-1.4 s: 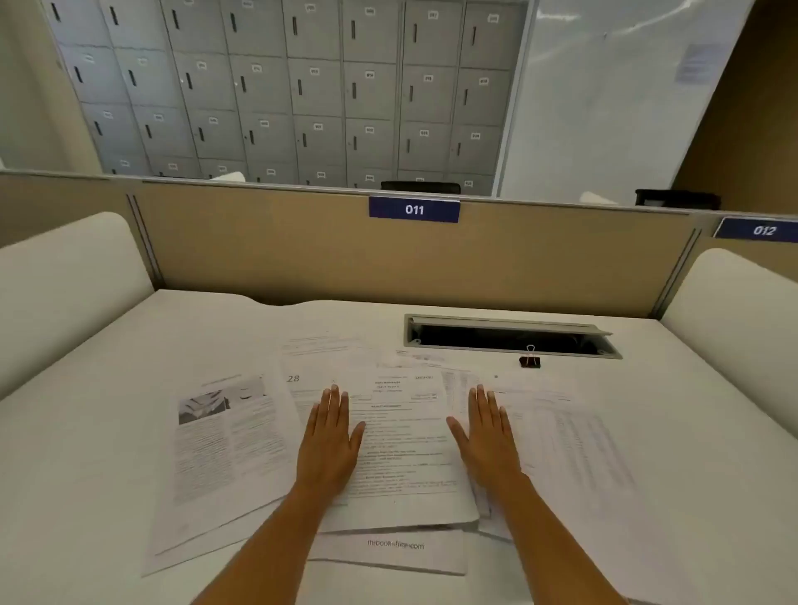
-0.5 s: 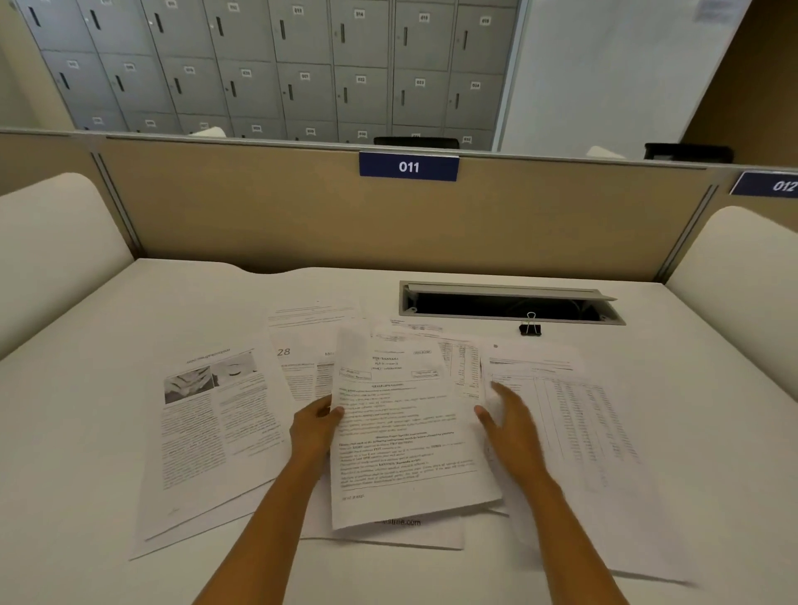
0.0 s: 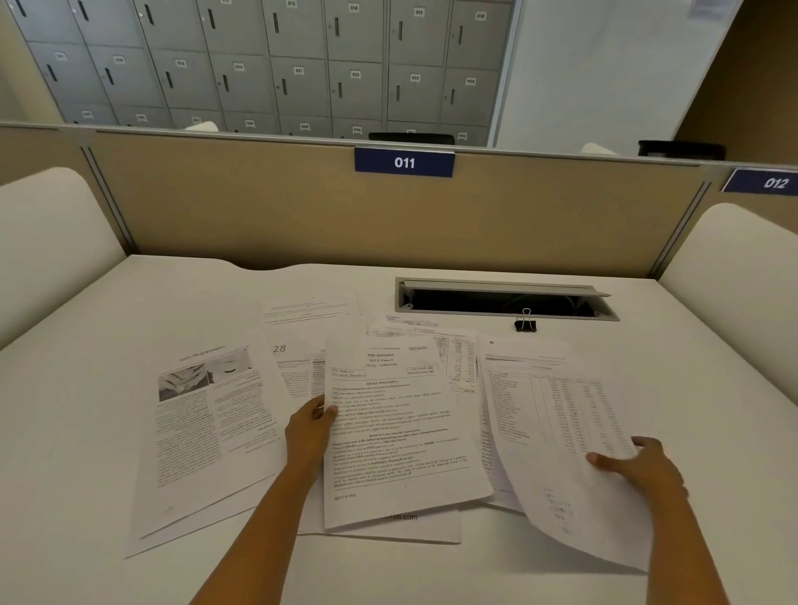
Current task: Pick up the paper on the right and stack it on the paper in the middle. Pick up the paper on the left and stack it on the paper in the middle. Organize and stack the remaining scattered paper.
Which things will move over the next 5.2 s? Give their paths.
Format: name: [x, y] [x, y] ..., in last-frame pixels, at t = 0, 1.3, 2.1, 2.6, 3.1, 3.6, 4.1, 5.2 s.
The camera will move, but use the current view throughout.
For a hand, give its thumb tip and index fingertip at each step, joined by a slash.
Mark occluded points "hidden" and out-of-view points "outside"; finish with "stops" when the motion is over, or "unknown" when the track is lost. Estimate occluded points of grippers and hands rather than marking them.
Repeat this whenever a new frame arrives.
printed exam paper: [397, 427] [389, 509] [425, 494] [425, 497] [424, 502] hidden hidden hidden
sheet with large number table: [564, 459] [399, 406] [426, 399] [422, 406] [420, 416] hidden hidden hidden
article pages with two photos: [209, 427] [209, 427] [224, 419] [218, 403] [269, 291] [411, 409] [409, 404] [429, 348]
left hand: [335, 408]/[332, 395] [333, 394]/[329, 383] [235, 422]/[161, 421] [157, 398]/[139, 397] [197, 285]/[187, 280] [368, 391]/[351, 379] [368, 397]/[361, 395] [402, 354]/[393, 337]
right hand: [584, 460]/[635, 447] [436, 397]/[465, 377] [467, 407]/[476, 390] [465, 412]/[475, 393] [461, 410]/[467, 392] [478, 394]/[473, 390] [456, 404]/[461, 397] [456, 366]/[461, 344]

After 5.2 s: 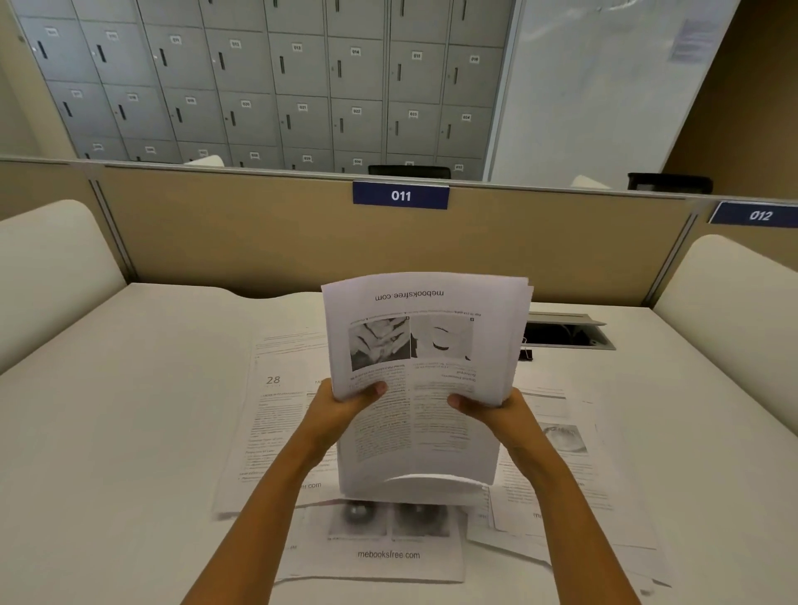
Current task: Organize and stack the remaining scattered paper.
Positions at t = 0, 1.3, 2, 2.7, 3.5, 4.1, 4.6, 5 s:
article pages with two photos: [421, 380] [421, 412] [418, 431] hidden hidden hidden hidden hidden
book page numbered 28: [277, 424] [300, 430] [325, 342] [420, 430] [419, 427] [419, 429] [419, 429] [435, 487]
stapled text sheets: [289, 346] [289, 346] [289, 346] [289, 346] [303, 380] [277, 308] [229, 185] [376, 337]
left hand: [395, 386]/[387, 368] [277, 453]/[220, 434] [256, 362]/[246, 358] [306, 412]/[290, 401] [276, 421]/[237, 420] [206, 332]/[192, 328] [162, 247]/[179, 251] [303, 326]/[299, 329]
right hand: [450, 398]/[454, 376] [466, 441]/[479, 423] [457, 439]/[472, 428] [462, 444]/[465, 434] [461, 444]/[466, 432] [461, 447]/[464, 434] [462, 447]/[464, 436] [467, 447]/[467, 434]

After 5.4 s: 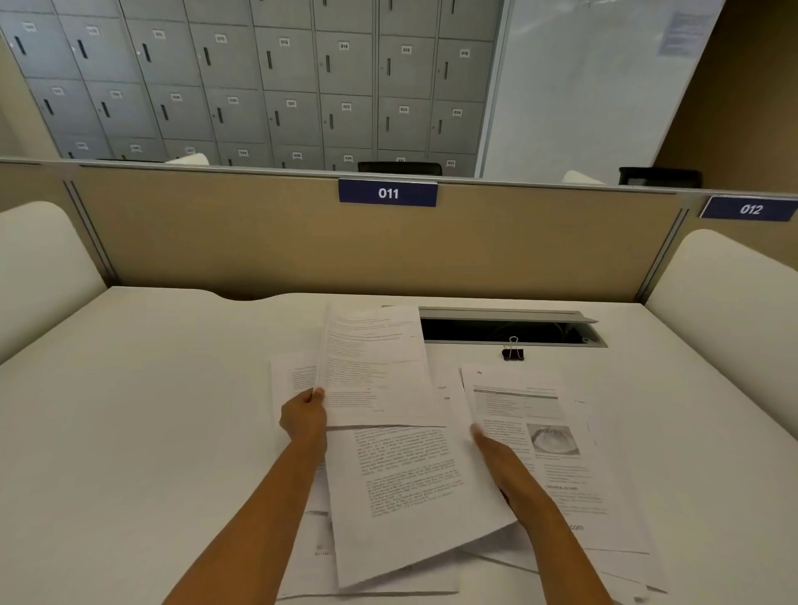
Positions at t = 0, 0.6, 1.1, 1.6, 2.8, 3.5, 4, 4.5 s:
stapled text sheets: [387, 412] [404, 433] [411, 439] [407, 432] [403, 407] [376, 356] [400, 436] [395, 444]
left hand: [319, 391]/[316, 391] [333, 441]/[338, 434] [366, 453]/[333, 446] [356, 443]/[345, 418] [359, 414]/[360, 375] [329, 363]/[321, 347] [287, 428]/[279, 412] [279, 434]/[291, 466]
right hand: [469, 431]/[460, 436] [479, 434]/[473, 429] [451, 449]/[456, 429] [447, 441]/[457, 413] [440, 436]/[440, 401] [426, 426]/[439, 398] [440, 460]/[454, 438] [468, 452]/[491, 432]

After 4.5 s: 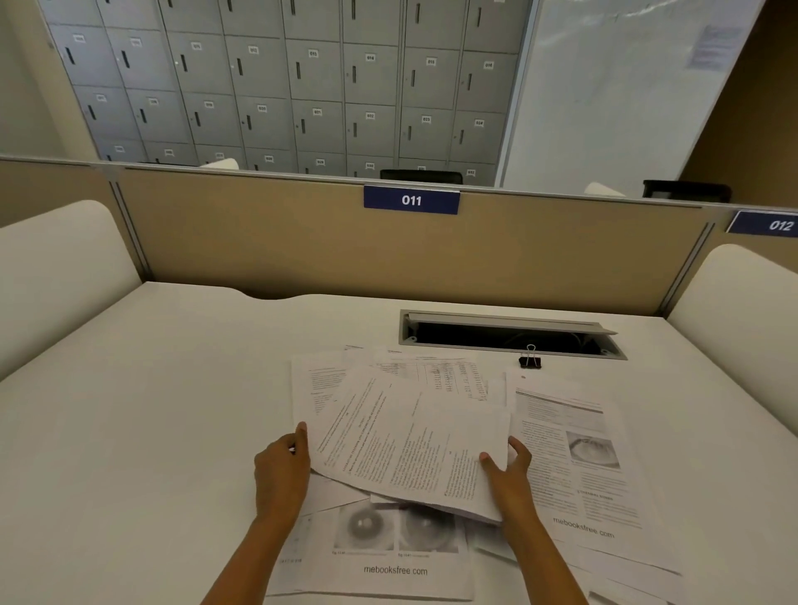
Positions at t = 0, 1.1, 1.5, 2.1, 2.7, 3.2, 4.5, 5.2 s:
stapled text sheets: [411, 443] [424, 407] [424, 409] [408, 382] [352, 419] [375, 448] [377, 531] hidden
sheet with small table and handwriting: [451, 380] [451, 380] [451, 380] [452, 398] [453, 412] [552, 374] [383, 432] [384, 439]
bunch of pages with eye photo: [580, 467] [580, 467] [580, 467] [580, 467] [580, 467] [580, 467] [580, 467] [557, 473]
left hand: [301, 427]/[310, 458] [342, 391]/[338, 375] [348, 415]/[350, 406] [385, 395]/[379, 383] [317, 428]/[318, 410] [336, 454]/[342, 439] [335, 440]/[330, 427] [332, 451]/[331, 434]
right hand: [483, 455]/[506, 437] [487, 420]/[498, 409] [487, 427]/[492, 413] [434, 421]/[449, 417] [484, 455]/[512, 445] [620, 353]/[631, 349] [457, 464]/[465, 450] [568, 512]/[637, 517]

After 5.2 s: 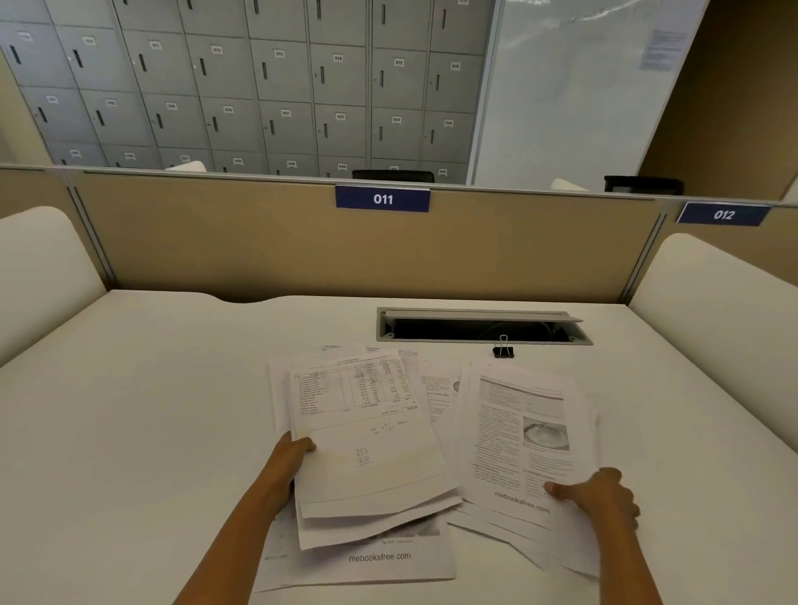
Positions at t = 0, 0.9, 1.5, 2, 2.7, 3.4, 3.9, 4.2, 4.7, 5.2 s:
sheet with small table and handwriting: [365, 434] [362, 436] [316, 398] hidden hidden hidden hidden hidden hidden hidden
bunch of pages with eye photo: [526, 449] [518, 357] [407, 424] [363, 435] [379, 436] [389, 383] [389, 385] [383, 385] [384, 392] [377, 378]
left hand: [314, 448]/[312, 432] [313, 449]/[307, 422] [304, 418]/[309, 421] [319, 435]/[306, 421] [336, 438]/[328, 420] [351, 400]/[346, 372] [354, 387]/[352, 361] [357, 378]/[354, 350] [343, 380]/[344, 347] [343, 355]/[345, 336]
right hand: [541, 489]/[605, 488] [591, 385]/[602, 371] [475, 432]/[482, 417] [424, 449]/[431, 427] [423, 444]/[432, 420] [430, 410]/[434, 384] [449, 365]/[460, 336] [446, 299]/[500, 237] [314, 352]/[325, 294] [452, 316]/[466, 282]

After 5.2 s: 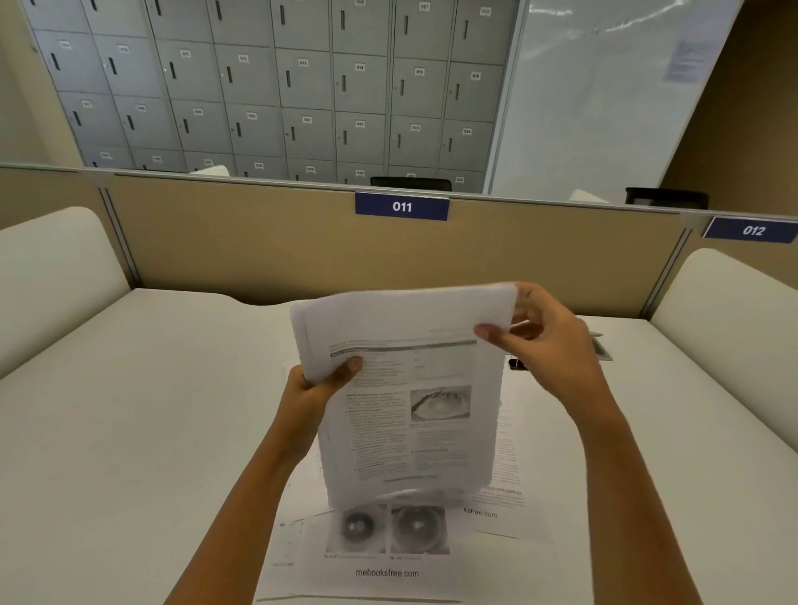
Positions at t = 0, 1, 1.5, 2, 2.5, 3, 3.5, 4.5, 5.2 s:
bunch of pages with eye photo: [407, 393] [399, 435] [399, 439] [418, 362] [420, 393] [420, 395] [428, 378] [393, 395] [416, 386]
left hand: [363, 364]/[364, 344] [312, 438]/[300, 418] [308, 424]/[302, 431] [337, 375]/[327, 360] [339, 376]/[340, 364] [341, 391]/[341, 383] [321, 368]/[327, 370] [352, 386]/[357, 369] [383, 397]/[381, 373]
right hand: [474, 328]/[489, 294] [460, 443]/[482, 417] [474, 450]/[479, 431] [492, 385]/[503, 373] [481, 393]/[490, 385] [479, 406]/[487, 394] [489, 407]/[494, 400] [453, 412]/[451, 394] [435, 416]/[443, 394]

